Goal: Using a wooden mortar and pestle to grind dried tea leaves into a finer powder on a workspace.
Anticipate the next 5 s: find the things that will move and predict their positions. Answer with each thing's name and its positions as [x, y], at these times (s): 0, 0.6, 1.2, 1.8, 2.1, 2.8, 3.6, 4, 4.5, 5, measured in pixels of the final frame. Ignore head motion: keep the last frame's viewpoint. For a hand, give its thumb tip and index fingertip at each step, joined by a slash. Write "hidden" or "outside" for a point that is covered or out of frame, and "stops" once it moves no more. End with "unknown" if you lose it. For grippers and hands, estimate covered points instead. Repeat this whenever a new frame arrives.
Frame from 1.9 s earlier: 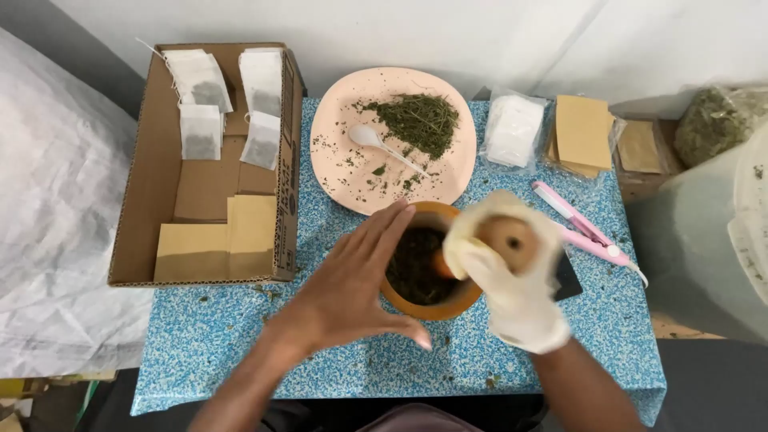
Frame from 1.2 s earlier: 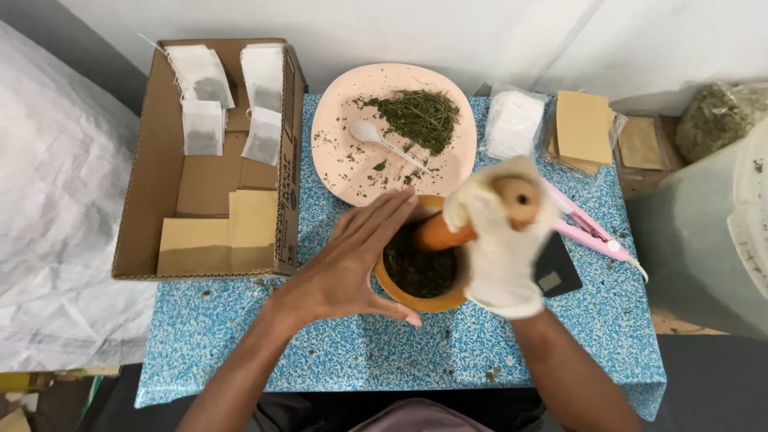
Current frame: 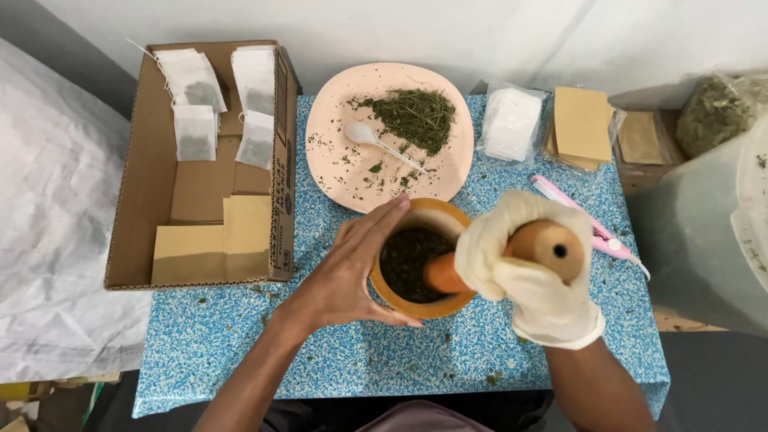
wooden pestle: [504, 262] [477, 272] [507, 241] [490, 257] [455, 241] [486, 237] [451, 220] [486, 227] [470, 242] [467, 237]
right hand: [481, 258]/[490, 270] [448, 263]/[448, 267] [475, 229]/[484, 232] [496, 231]/[493, 238] [442, 228]/[443, 233] [474, 204]/[471, 202] [444, 178]/[454, 182] [477, 198]/[477, 207] [452, 211]/[459, 228] [457, 188]/[462, 210]

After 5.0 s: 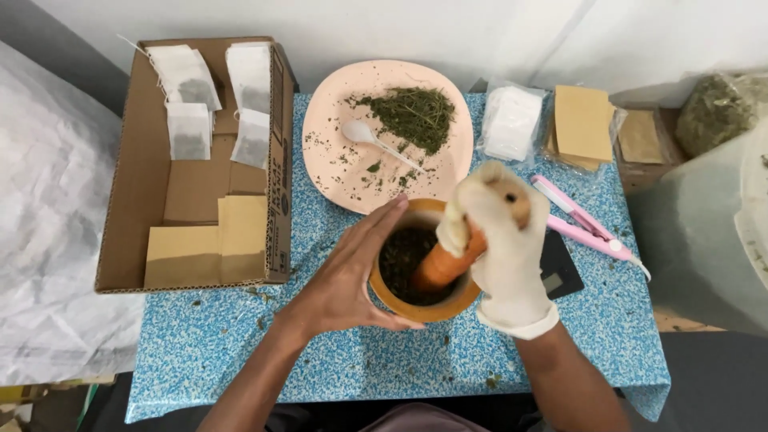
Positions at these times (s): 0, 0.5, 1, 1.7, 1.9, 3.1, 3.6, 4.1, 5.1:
wooden pestle: [468, 240] [500, 252] [463, 241] [479, 248] [477, 235] [480, 255] [462, 237] [451, 234] [458, 252]
right hand: [457, 190]/[462, 213] [489, 222]/[490, 244] [455, 213]/[451, 226] [458, 223]/[455, 243] [455, 215]/[457, 214] [446, 239]/[442, 242] [442, 204]/[450, 222] [423, 203]/[430, 216] [431, 231]/[428, 234]

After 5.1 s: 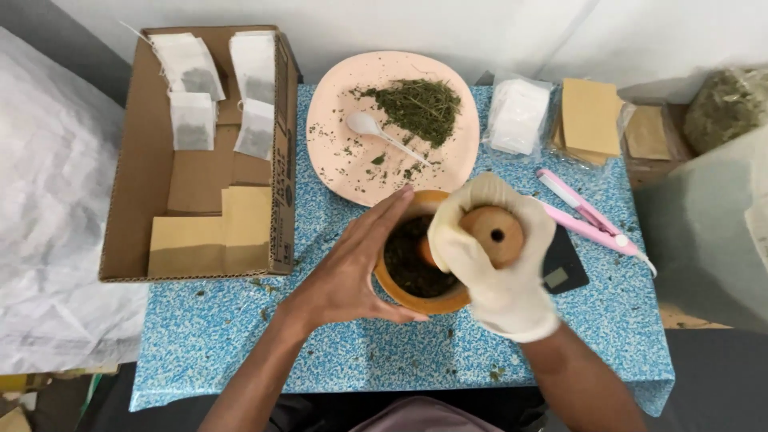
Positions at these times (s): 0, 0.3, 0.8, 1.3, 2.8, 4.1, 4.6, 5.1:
wooden pestle: [468, 242] [458, 229] [475, 255] [480, 238] [492, 241] [464, 222] [473, 247] [529, 279]
right hand: [440, 221]/[437, 224] [452, 185]/[448, 210] [446, 239]/[442, 256] [462, 215]/[459, 227] [456, 215]/[459, 228] [459, 177]/[466, 186] [478, 246]/[454, 243] [513, 297]/[531, 273]

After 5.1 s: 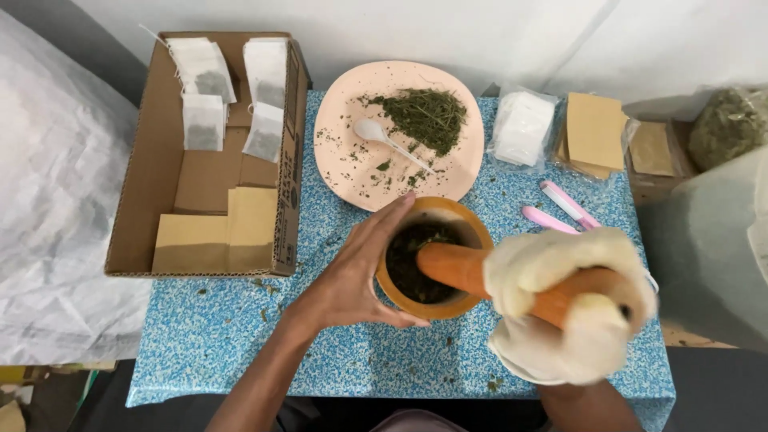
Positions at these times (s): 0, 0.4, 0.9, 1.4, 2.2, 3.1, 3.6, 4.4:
wooden pestle: [528, 286] [483, 220] [493, 262] [486, 223] [473, 224] [482, 225] [489, 221] [463, 214]
right hand: [511, 303]/[529, 279] [512, 183]/[492, 201] [477, 232]/[474, 254] [478, 172]/[478, 196] [498, 179]/[486, 201] [465, 197]/[471, 205] [501, 172]/[490, 197] [462, 166]/[462, 192]

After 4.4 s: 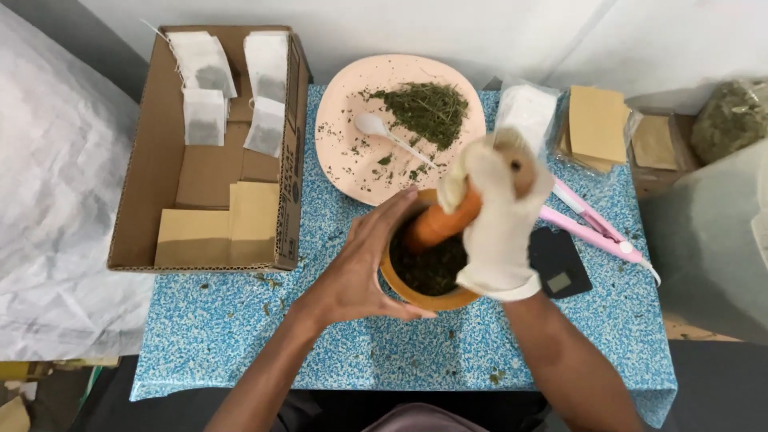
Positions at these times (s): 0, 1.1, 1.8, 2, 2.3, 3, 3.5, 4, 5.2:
wooden pestle: [466, 204] [487, 221] [505, 219] [497, 230] [517, 238] [509, 220] [468, 214] [499, 217] [467, 216]
right hand: [465, 156]/[465, 182] [466, 188]/[470, 202] [507, 170]/[511, 178] [527, 183]/[519, 202] [530, 206]/[535, 213] [514, 176]/[502, 197] [487, 135]/[475, 169] [529, 182]/[518, 188] [510, 148]/[497, 176]

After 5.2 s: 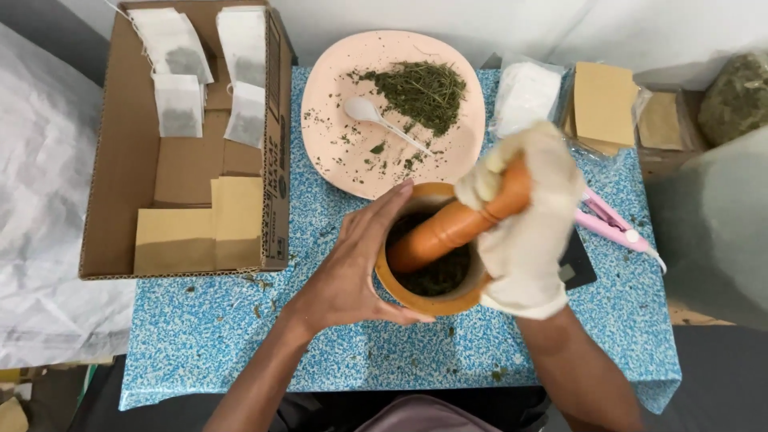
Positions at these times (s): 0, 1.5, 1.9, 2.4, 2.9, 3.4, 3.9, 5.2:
wooden pestle: [470, 217] [468, 214] [514, 241] [504, 217] [499, 216] [487, 229] [485, 210] [479, 238]
right hand: [521, 140]/[504, 172] [494, 132]/[486, 168] [502, 204]/[509, 217] [528, 151]/[512, 180] [512, 168]/[506, 182] [489, 161]/[480, 196] [482, 162]/[484, 175] [448, 207]/[455, 216]

